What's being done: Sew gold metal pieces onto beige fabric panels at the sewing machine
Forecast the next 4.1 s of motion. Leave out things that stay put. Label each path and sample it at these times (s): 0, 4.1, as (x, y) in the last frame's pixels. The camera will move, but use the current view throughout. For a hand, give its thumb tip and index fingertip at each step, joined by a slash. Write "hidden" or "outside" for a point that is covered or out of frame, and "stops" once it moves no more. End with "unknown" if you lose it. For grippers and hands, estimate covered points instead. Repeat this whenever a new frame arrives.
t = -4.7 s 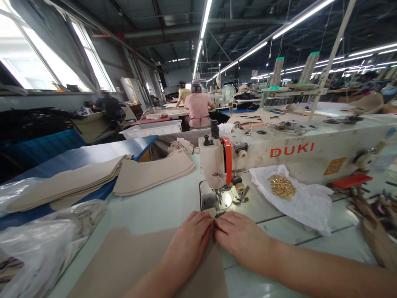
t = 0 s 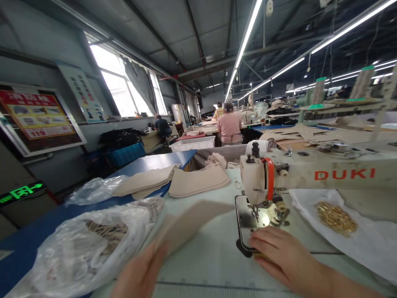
left hand: (157, 230)/(166, 218) (102, 225)/(106, 231)
right hand: (258, 257)/(248, 246) (261, 262)/(240, 253)

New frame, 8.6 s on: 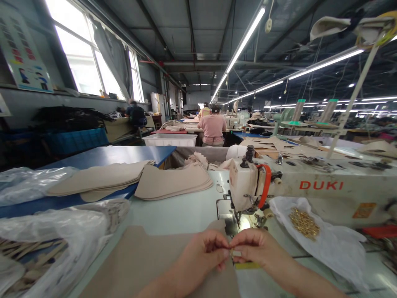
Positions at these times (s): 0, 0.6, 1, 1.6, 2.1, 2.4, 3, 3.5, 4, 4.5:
beige fabric panel: (164, 267) (164, 267) (164, 267) (164, 267) (164, 267) (164, 267) (164, 267) (167, 274) (178, 280) (182, 283)
small beige fabric strip: (234, 252) (224, 239) (224, 251) (227, 253) (229, 253) (228, 251) (229, 251) (231, 246) (234, 241) (236, 234)
small gold metal ring: (231, 248) (228, 239) (227, 250) (228, 249) (229, 249) (229, 248) (229, 248) (227, 245) (229, 241) hidden
left hand: (231, 254)/(227, 253) (226, 234)/(223, 239) (227, 255)/(224, 250) (222, 257)/(222, 256) (230, 255)/(225, 250) (228, 252)/(224, 252) (224, 251)/(227, 257) (216, 239)/(219, 233) (225, 254)/(229, 243) (234, 243)/(236, 253)
right hand: (233, 249)/(231, 247) (231, 240)/(229, 241) (229, 249)/(228, 252) (234, 259)/(236, 260) (235, 254)/(237, 256) (233, 254)/(234, 253) (234, 255)/(231, 256) (239, 251)/(237, 257) (238, 245)/(240, 250) (237, 242)/(241, 245)

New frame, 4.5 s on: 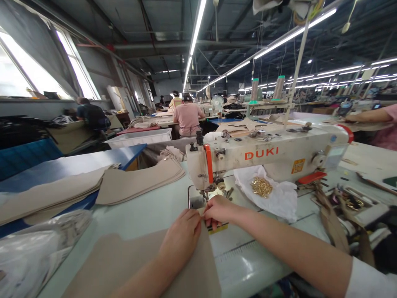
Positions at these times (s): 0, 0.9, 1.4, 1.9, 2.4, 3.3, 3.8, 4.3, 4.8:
beige fabric panel: (149, 267) (152, 259) (151, 256) (153, 254) (149, 255) (163, 239) (166, 232) (166, 231) (161, 244)
left hand: (199, 220)/(202, 228) (200, 220)/(202, 227) (202, 219)/(204, 226) (203, 219)/(205, 223) (201, 222)/(206, 225) (208, 207)/(211, 209) (205, 203)/(210, 205) (204, 203)/(210, 204) (203, 211)/(208, 204)
right hand: (204, 219)/(206, 221) (208, 245)/(211, 242) (207, 246)/(208, 248) (207, 247)/(207, 248) (206, 237)/(207, 233) (212, 217)/(212, 216) (212, 214)/(210, 214) (212, 213)/(210, 213) (211, 222)/(210, 220)

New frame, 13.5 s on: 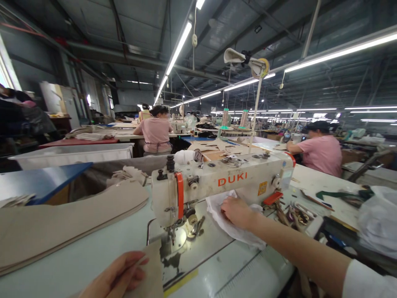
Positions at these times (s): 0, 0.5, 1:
right hand: (223, 216)/(223, 213) (216, 215)/(215, 207) (223, 216)/(221, 218)

